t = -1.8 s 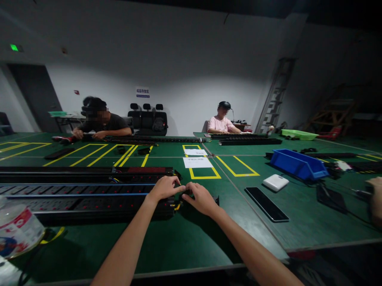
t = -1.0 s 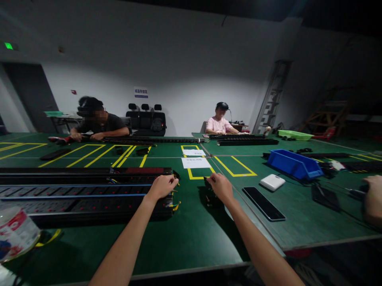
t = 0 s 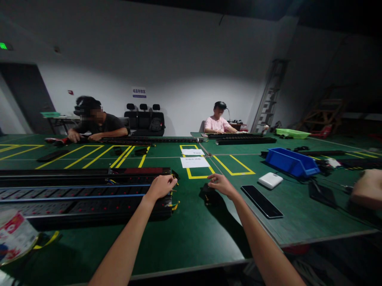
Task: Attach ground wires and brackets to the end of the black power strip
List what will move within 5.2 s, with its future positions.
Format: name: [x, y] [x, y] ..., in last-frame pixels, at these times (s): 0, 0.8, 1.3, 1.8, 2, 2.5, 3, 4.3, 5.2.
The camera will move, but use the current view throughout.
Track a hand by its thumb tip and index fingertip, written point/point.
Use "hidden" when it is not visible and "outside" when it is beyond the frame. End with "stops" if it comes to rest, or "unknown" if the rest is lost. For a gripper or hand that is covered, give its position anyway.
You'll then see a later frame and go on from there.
yellow-green ground wire: hidden hidden hidden hidden hidden hidden hidden [188, 193] [195, 209]
left hand: [177, 179]/[173, 186] [177, 179]/[173, 186] [177, 179]/[173, 186] [174, 176]/[171, 185] [173, 180]/[169, 186] [172, 190]/[171, 191] [169, 189]/[169, 193] [186, 190]/[187, 192] [169, 177]/[159, 179]
right hand: [209, 184]/[207, 180] [212, 187]/[207, 186] [209, 186]/[208, 187] stops

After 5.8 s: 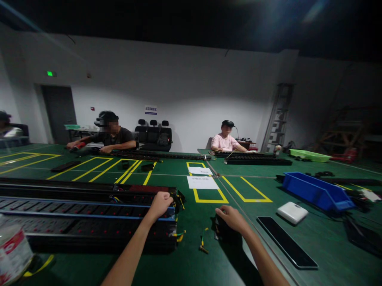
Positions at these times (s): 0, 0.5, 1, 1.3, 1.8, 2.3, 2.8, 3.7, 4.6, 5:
left hand: [171, 199]/[164, 200] [172, 199]/[163, 200] [174, 199]/[163, 200] [173, 198]/[163, 200] [173, 198]/[163, 199] [174, 198]/[163, 199] [174, 199]/[164, 200] [174, 199]/[163, 200] [196, 211]/[185, 216] [203, 225]/[200, 230]

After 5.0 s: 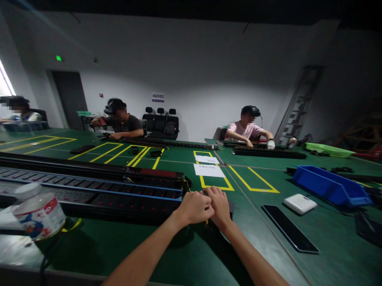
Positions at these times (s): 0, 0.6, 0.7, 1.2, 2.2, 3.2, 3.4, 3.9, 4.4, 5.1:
black end cap with yellow wire: [187, 183] [187, 183] [187, 183] [187, 183] [187, 183] [187, 186] [186, 186] [183, 181] [199, 184] [203, 184]
left hand: [208, 207]/[205, 210] [204, 196]/[195, 201] [198, 188]/[187, 193] [179, 175]/[173, 178] stops
right hand: [204, 194]/[204, 195] [205, 194]/[204, 196] [203, 193]/[204, 195] [194, 187]/[192, 183] [202, 183]/[199, 182] [191, 187]/[190, 187] [196, 191]/[196, 188] [183, 183]/[184, 179] [201, 184]/[199, 180] [211, 184]/[210, 184]

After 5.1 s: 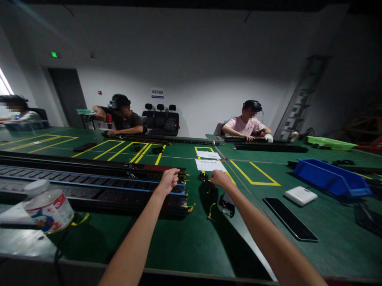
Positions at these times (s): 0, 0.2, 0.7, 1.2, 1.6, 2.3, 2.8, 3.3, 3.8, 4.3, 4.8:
right hand: [213, 178]/[212, 178] [190, 178]/[189, 177] [181, 179]/[182, 180] [202, 188]/[203, 191] [203, 192]/[203, 193] [235, 175]/[235, 178] stops

